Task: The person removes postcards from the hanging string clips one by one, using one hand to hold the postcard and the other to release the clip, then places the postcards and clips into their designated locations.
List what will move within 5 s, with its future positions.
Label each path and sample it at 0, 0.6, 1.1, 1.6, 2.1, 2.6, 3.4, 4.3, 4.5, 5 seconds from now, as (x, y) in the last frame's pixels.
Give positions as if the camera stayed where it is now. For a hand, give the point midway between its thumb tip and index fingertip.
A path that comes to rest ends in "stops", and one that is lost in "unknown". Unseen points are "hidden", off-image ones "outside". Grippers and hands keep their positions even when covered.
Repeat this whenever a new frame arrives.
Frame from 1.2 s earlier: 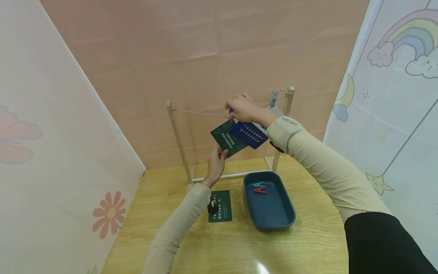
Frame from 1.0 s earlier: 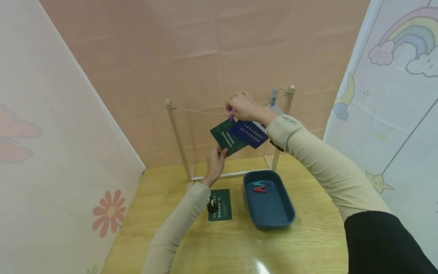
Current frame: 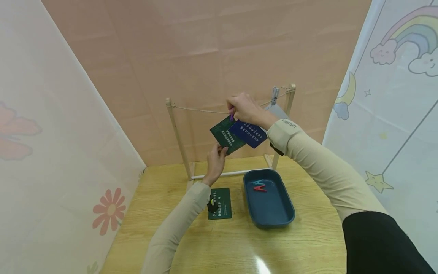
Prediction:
dark green postcard: (229, 135) (227, 135) (226, 136) (224, 138) (224, 139) (224, 139) (223, 141) (223, 143) stops
purple clothespin: (232, 115) (232, 112) (233, 109) (234, 108) (234, 112) (235, 117) (235, 121) (235, 128) (236, 130) (237, 133)
left hand: (230, 149) (229, 150) (227, 149) (226, 150) (225, 151) (225, 152) (224, 154) (223, 157) stops
right hand: (236, 109) (235, 107) (237, 105) (238, 105) (236, 111) (237, 115) (239, 118) (241, 126) (242, 128) (243, 134)

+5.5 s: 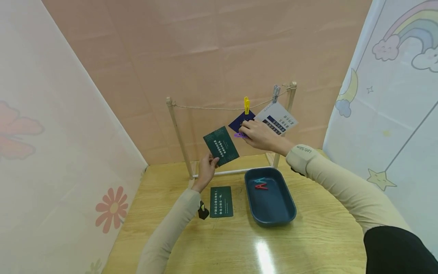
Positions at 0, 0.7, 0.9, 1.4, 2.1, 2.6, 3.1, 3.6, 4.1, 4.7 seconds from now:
dark green postcard: (221, 146) (220, 150) (221, 150) (222, 153) (222, 157) (222, 160) (222, 164) (222, 166) (221, 169) (221, 173)
purple clothespin: (239, 135) (241, 138) (242, 139) (242, 143) (243, 148) (245, 155) (247, 158) (249, 161) (251, 164) (253, 169)
left hand: (220, 160) (218, 163) (219, 164) (219, 166) (219, 170) (218, 173) (219, 176) (218, 178) (217, 181) (218, 184)
right hand: (244, 136) (246, 139) (247, 140) (248, 145) (248, 150) (251, 156) (252, 159) (253, 161) (255, 165) (259, 170)

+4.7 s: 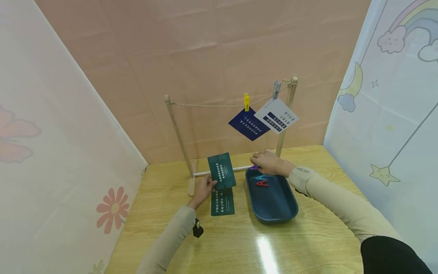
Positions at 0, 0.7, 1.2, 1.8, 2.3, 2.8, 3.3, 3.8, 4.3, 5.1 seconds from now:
dark green postcard: (222, 171) (222, 177) (222, 182) (222, 188) (223, 193) (221, 195) stops
purple clothespin: (254, 167) (259, 173) (263, 178) (262, 184) (262, 188) stops
left hand: (218, 183) (219, 188) (218, 192) (216, 199) (217, 203) (216, 207) stops
right hand: (260, 168) (265, 173) (270, 179) (269, 188) (269, 192) stops

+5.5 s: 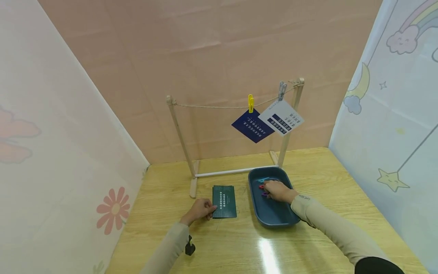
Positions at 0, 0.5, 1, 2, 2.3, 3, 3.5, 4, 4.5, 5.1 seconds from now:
left hand: (217, 212) (217, 211) (220, 201) (227, 183) (230, 179) (239, 174) (241, 173) (244, 165) (247, 164) (249, 160)
right hand: (272, 198) (272, 198) (270, 196) (268, 183) (266, 177) (264, 160) (266, 144) (262, 130) (256, 109) (251, 99)

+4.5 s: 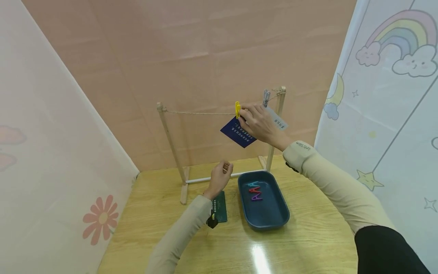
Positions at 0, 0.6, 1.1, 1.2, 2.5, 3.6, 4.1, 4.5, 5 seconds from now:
left hand: (236, 167) (238, 163) (239, 159) (238, 156) (239, 147) stops
right hand: (243, 115) (238, 106) (240, 105) (240, 105) (240, 103) (243, 105) (244, 105) (247, 102) (249, 99)

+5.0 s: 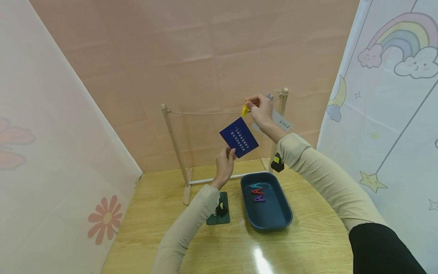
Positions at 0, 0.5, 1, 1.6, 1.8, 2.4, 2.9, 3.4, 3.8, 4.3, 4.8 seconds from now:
navy blue postcard: (239, 137) (236, 138) (233, 139) (232, 142) (231, 141) (229, 145) (226, 150) (225, 154) (224, 155) (225, 160) (223, 164)
yellow clothespin: (245, 109) (244, 107) (245, 109) (246, 112) (246, 113) (245, 121) (245, 131) (246, 136) (247, 142) (245, 146) (245, 149)
left hand: (238, 150) (236, 150) (232, 152) (232, 154) (231, 153) (229, 157) (224, 162) (223, 166) (222, 167) (222, 171) (220, 175)
right hand: (251, 100) (251, 98) (251, 101) (250, 105) (251, 107) (248, 115) (249, 125) (250, 132) (250, 138) (247, 146) (246, 152)

